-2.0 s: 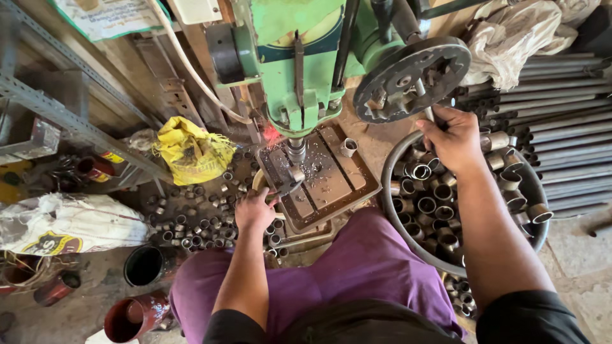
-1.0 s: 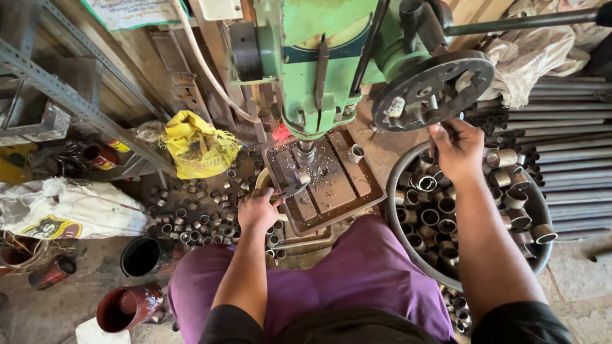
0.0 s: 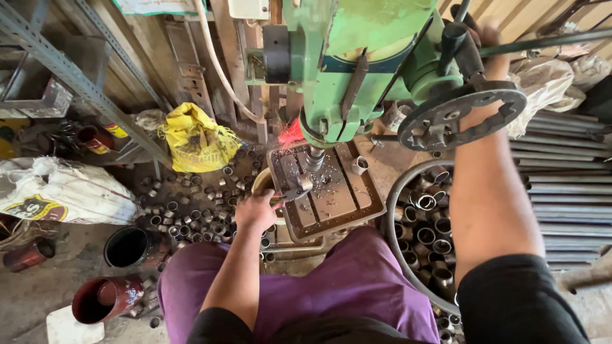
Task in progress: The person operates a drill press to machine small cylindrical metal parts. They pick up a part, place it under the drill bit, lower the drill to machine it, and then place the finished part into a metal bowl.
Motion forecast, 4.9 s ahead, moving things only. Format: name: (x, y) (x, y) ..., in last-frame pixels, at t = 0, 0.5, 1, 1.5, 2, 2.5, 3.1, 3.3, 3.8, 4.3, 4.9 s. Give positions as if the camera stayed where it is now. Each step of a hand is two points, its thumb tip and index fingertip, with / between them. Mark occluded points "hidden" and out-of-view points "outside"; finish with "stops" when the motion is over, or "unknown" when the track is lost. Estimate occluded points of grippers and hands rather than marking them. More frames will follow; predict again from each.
drill press feed lever: (507, 48) (515, 153) (469, 148) (461, 143) outside (494, 144) (539, 116) stops
red-handled gripping wrench: (291, 195) (289, 192) (288, 193) (287, 193) (287, 191) (275, 198) (242, 204) (232, 205) (336, 226) (334, 224) (329, 222)
short metal pipe coupling: (305, 183) (303, 179) (302, 181) (302, 181) (302, 177) (288, 184) hidden hidden hidden hidden hidden
short metal pipe coupling: hidden hidden hidden hidden hidden hidden hidden (471, 262) (383, 222) (374, 221) (356, 213)
left hand: (278, 203)/(274, 199) (280, 201)/(272, 196) (279, 200)/(270, 195) (279, 201)/(271, 196) (273, 205)/(268, 195) (261, 210)/(255, 201) (219, 231)/(199, 218) (231, 218)/(224, 209) (301, 242)/(315, 232) (307, 237)/(311, 231) (308, 233)/(310, 229)
right hand: (495, 28)/(470, 25) (490, 121)/(476, 106) (454, 148)/(455, 147) (445, 147)/(446, 141) (545, 162)/outside (493, 194)/(511, 170) (463, 267)/(472, 265) (461, 264)/(477, 259) (389, 237)/(385, 211) (389, 214)/(373, 195) (353, 209)/(353, 191)

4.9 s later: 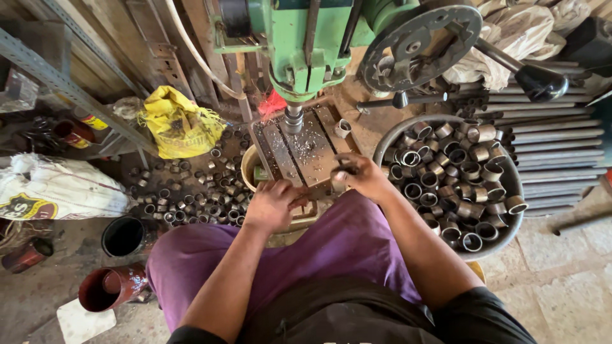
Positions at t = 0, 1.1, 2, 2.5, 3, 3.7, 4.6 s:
drill press feed lever: (505, 61) (455, 97) (451, 92) (438, 95) (433, 93) (431, 95) outside
red-handled gripping wrench: (314, 190) (281, 164) (279, 164) (281, 165) (280, 165) (281, 169) (281, 171)
short metal pipe coupling: (339, 179) (293, 151) (293, 151) (293, 151) (294, 151) (294, 155) (294, 158)
left hand: (294, 202)/(296, 198) (272, 172)/(266, 165) (272, 172)/(266, 166) (273, 172)/(265, 167) (273, 172)/(264, 167) (275, 176)/(267, 171) (274, 179)/(266, 174)
right hand: (335, 175)/(336, 158) (443, 107)/(443, 89) (445, 107)/(443, 97) (433, 107)/(437, 95) (428, 102)/(434, 93) (425, 106)/(430, 97) outside

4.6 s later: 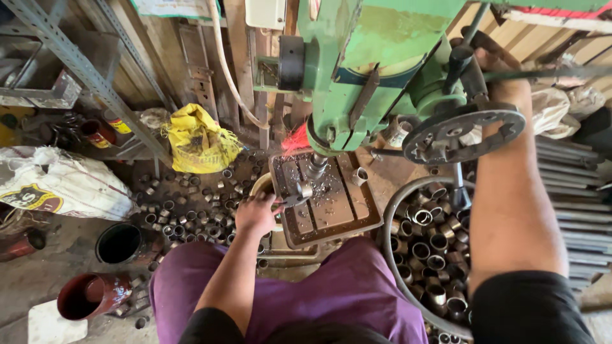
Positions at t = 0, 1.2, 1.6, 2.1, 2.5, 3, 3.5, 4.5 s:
drill press feed lever: (516, 75) (462, 150) (470, 163) (542, 162) stops
red-handled gripping wrench: (290, 201) (289, 197) (288, 199) (284, 196) (248, 204) (216, 216) (325, 229) (301, 219)
short metal pipe coupling: (304, 189) (304, 186) (303, 188) (298, 183) (263, 188) hidden hidden hidden
short metal pipe coupling: hidden hidden hidden hidden hidden (439, 203) (380, 209) (431, 219)
left hand: (282, 208)/(274, 201) (279, 204)/(269, 197) (278, 206)/(269, 200) (274, 207)/(265, 198) (236, 220)/(236, 210) (215, 231)/(211, 216) (296, 256)/(307, 244) (284, 238)/(287, 230)
right hand: (481, 46)/(471, 31) (449, 160)/(447, 152) (461, 168)/(477, 153) (577, 208)/outside (433, 213)/(445, 194) (442, 199)/(441, 194) (391, 220)/(384, 198) (426, 222)/(433, 218)

